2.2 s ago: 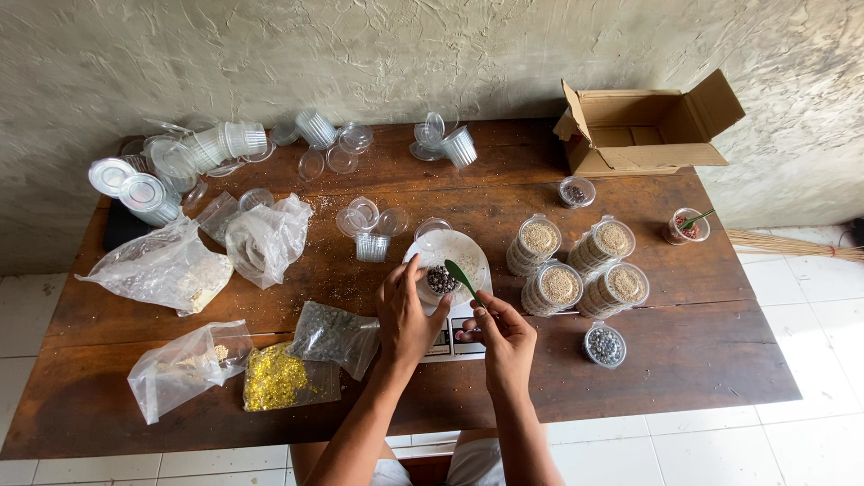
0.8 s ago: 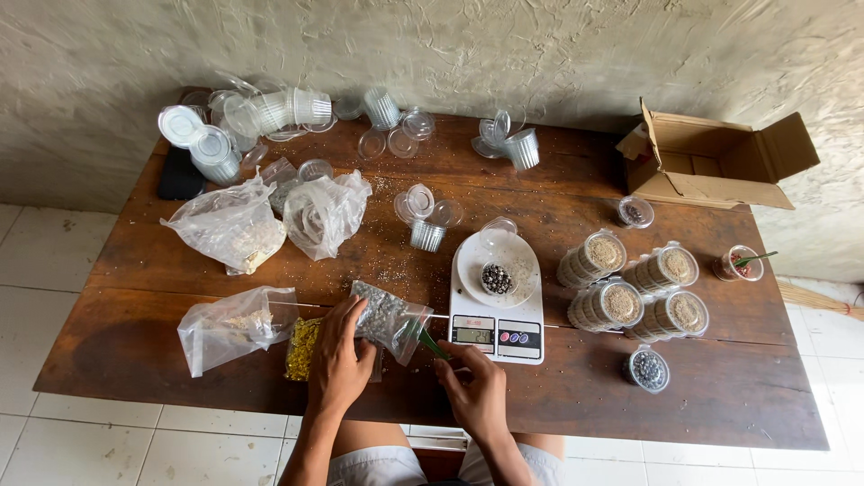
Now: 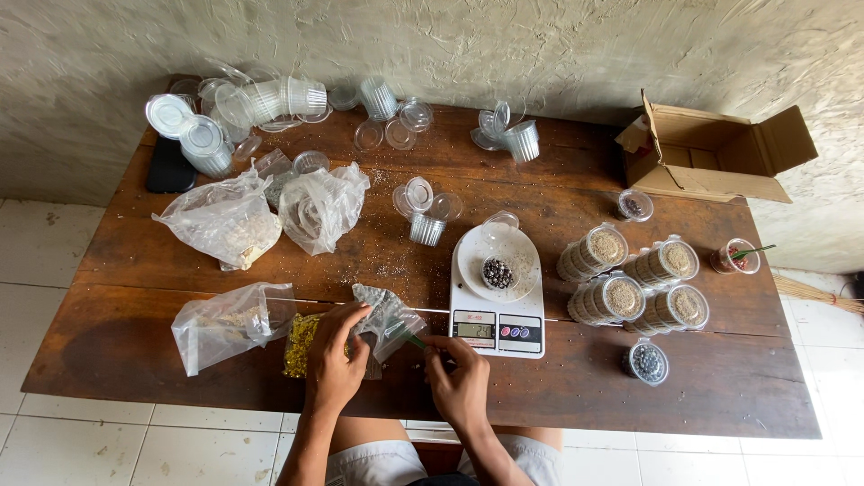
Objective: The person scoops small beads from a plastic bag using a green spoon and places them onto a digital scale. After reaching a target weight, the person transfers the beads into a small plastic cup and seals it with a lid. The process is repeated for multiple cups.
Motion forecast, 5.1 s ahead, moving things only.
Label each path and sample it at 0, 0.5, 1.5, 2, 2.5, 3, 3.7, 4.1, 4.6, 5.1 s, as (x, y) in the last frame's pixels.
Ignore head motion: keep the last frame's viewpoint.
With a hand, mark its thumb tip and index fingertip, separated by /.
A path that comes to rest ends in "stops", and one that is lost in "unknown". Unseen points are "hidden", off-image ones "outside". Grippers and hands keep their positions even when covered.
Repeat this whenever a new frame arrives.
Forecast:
green plastic spoon: (413, 339) (413, 339) (419, 325) (404, 341) (407, 345) (429, 353) (453, 352) (478, 360) (537, 306) (541, 287)
left hand: (354, 333)/(367, 306) (352, 335)/(365, 302) (365, 329)/(370, 305) (357, 333)/(370, 301) (370, 328)/(369, 301) (366, 330)/(367, 301) (367, 330)/(367, 301) (370, 333)/(364, 304) (514, 312)/(477, 257) (524, 295)/(493, 243)
right hand: (431, 351)/(423, 341) (436, 354)/(427, 341) (437, 344)/(431, 333) (420, 356)/(414, 346) (423, 351)/(413, 349) (456, 358)/(443, 356) (487, 366)/(473, 363) (515, 375)/(501, 370) (570, 332)/(558, 322) (565, 307)/(555, 296)

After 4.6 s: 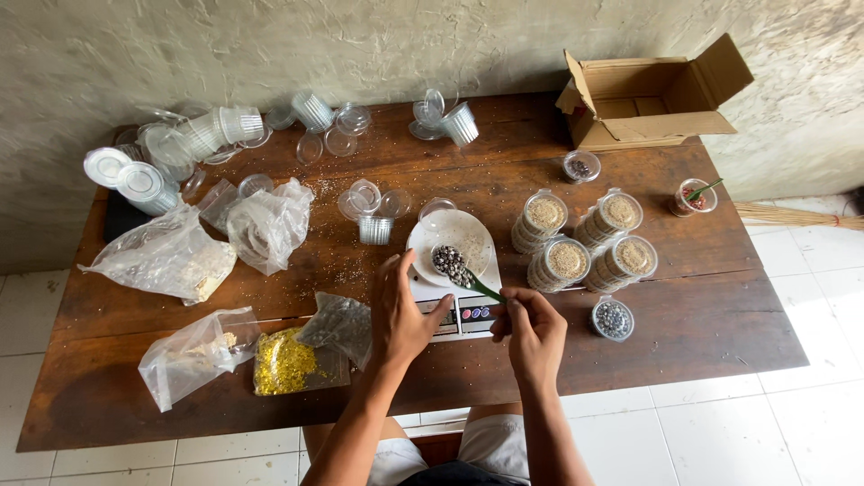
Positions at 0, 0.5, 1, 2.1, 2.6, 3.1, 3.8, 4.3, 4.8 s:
green plastic spoon: (477, 285) (478, 266) (466, 265) (421, 353) (421, 354) (394, 346) (394, 345) (361, 347) (358, 344)
left hand: (454, 295)/(413, 249) (466, 276)/(427, 231) (463, 274)/(428, 229) (337, 355)/(333, 325) (359, 356)/(332, 318) (357, 358)/(334, 320) (352, 366)/(324, 321) (302, 358)/(304, 324) (309, 349)/(316, 327)
right hand: (512, 305)/(499, 297) (503, 281)/(494, 272) (488, 282)/(481, 274) (447, 359)/(440, 357) (441, 366)/(435, 358) (412, 353)/(411, 351) (417, 350)/(415, 348) (378, 359)/(374, 350) (370, 346)/(368, 341)

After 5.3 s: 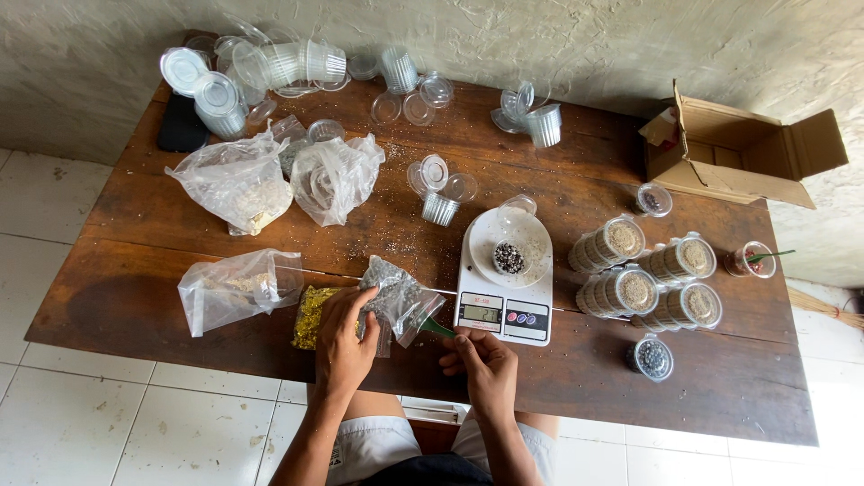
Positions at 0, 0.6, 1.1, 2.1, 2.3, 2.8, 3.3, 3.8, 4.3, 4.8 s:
green plastic spoon: (435, 327) (462, 340) (531, 313) (548, 262) (550, 259) (539, 287) (474, 360) (453, 344) (442, 325) (444, 317)
left hand: (367, 311)/(374, 289) (372, 311)/(377, 291) (469, 307)/(455, 275) (529, 275)/(502, 225) (528, 273)/(502, 224) (518, 294)/(493, 244) (389, 319)/(386, 276) (387, 316)/(392, 281) stops
right hand: (459, 337)/(452, 334) (491, 351)/(485, 350) (563, 337)/(555, 334) (561, 288)/(565, 280) (557, 290)/(561, 281) (562, 322)/(562, 310) (497, 377)/(494, 368) (472, 362)/(472, 354) (456, 346)/(459, 342) (454, 337)/(458, 326)

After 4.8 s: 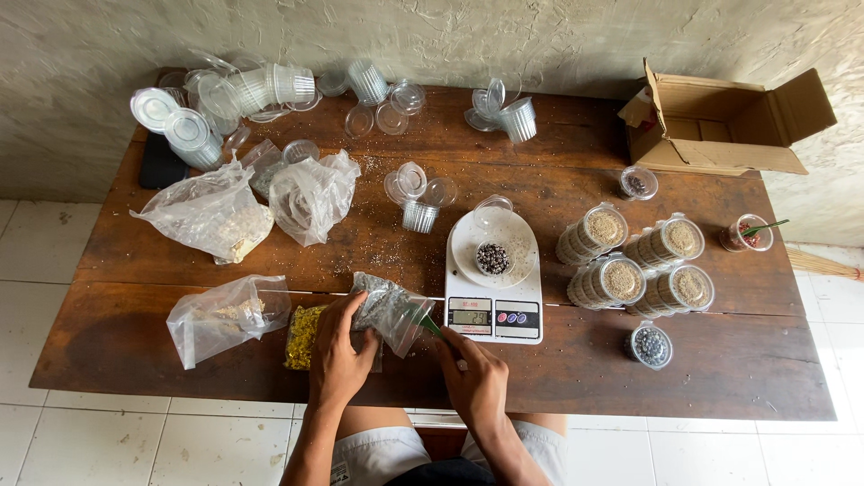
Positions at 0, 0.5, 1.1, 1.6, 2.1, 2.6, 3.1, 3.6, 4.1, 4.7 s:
green plastic spoon: (427, 324) (403, 317) (396, 319) (396, 326) (398, 324) (435, 336) (447, 340) (500, 316) (524, 266) (528, 256)
left hand: (366, 329)/(364, 294) (358, 326)/(362, 299) (348, 320)/(345, 293) (342, 318)/(342, 304) (359, 324)/(356, 298) (359, 322)/(354, 296) (357, 323)/(352, 298) (395, 319)/(378, 288) (513, 281)/(480, 229) (512, 271)/(487, 220)
right hand: (438, 344)/(441, 332) (412, 335)/(414, 323) (404, 339)/(406, 327) (409, 339)/(404, 331) (412, 337)/(399, 333) (462, 344)/(450, 341) (478, 349)/(466, 348) (533, 331)/(520, 327) (552, 283)/(543, 273) (541, 284)/(542, 267)

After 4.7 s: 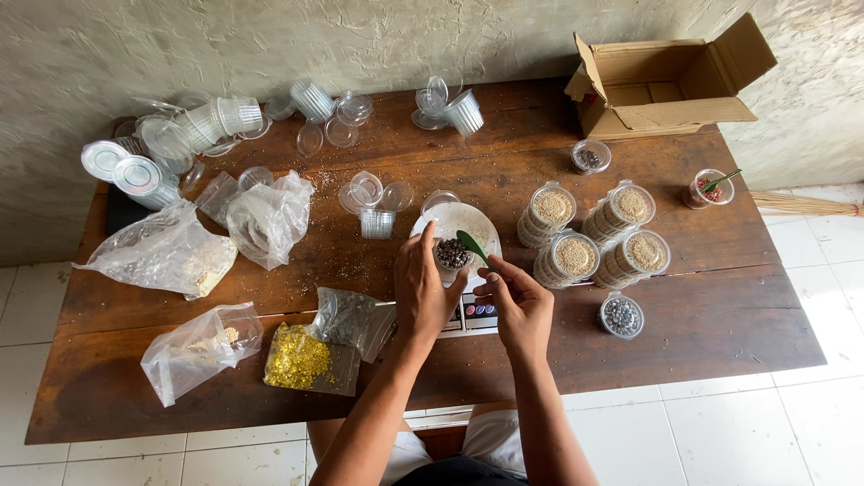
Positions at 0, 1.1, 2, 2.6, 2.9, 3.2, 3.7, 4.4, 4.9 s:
green plastic spoon: (475, 248) (410, 330) (375, 334) (359, 337) (354, 336) (356, 338) (366, 341) (379, 344) (381, 345)
left hand: (466, 265)/(432, 219) (356, 354)/(338, 323) (310, 351)/(295, 316) (314, 342)/(303, 319) (313, 341)/(310, 323) (313, 340)/(308, 321) (314, 341)/(306, 321) (346, 351)/(347, 327) (343, 348)/(344, 327)
right hand: (491, 274)/(492, 257) (421, 343)/(424, 352) (390, 353)/(383, 339) (377, 355)/(368, 348) (368, 351)/(359, 344) (373, 352)/(369, 345) (383, 351)/(375, 346) (399, 361)/(393, 355) (404, 361)/(397, 359)

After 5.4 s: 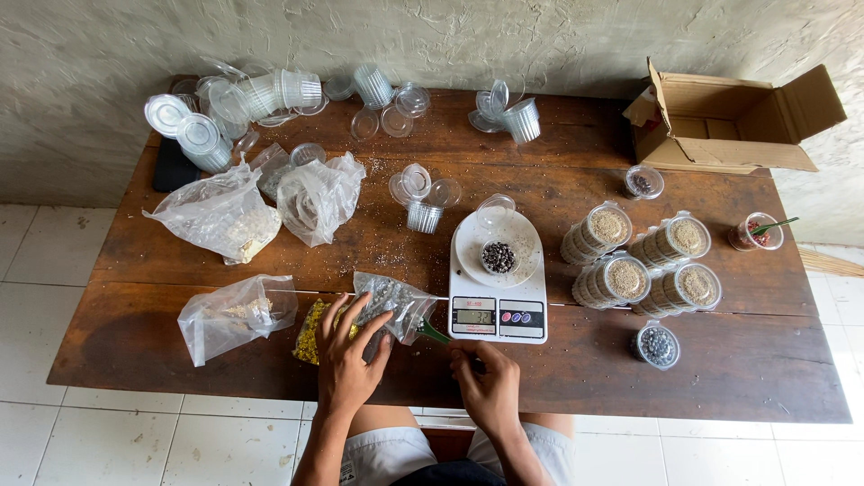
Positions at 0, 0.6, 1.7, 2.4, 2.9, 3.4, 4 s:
green plastic spoon: (435, 333) (483, 329) (537, 266) (535, 264) (538, 262) (540, 259) (516, 299)
clear bag of silver beads: (396, 305) (401, 308) (419, 301) stops
left hand: (385, 333)/(391, 313) (401, 336)/(399, 308) (515, 279)/(486, 225) (515, 276)/(485, 223) (514, 279)/(486, 224) (515, 279)/(487, 224) (447, 298)/(423, 262)
right hand: (458, 355)/(449, 350) (519, 355)/(508, 353) (557, 301)/(550, 291) (556, 300)/(546, 295) (560, 300)/(551, 293) (564, 299)/(552, 291) (550, 334)/(544, 330)

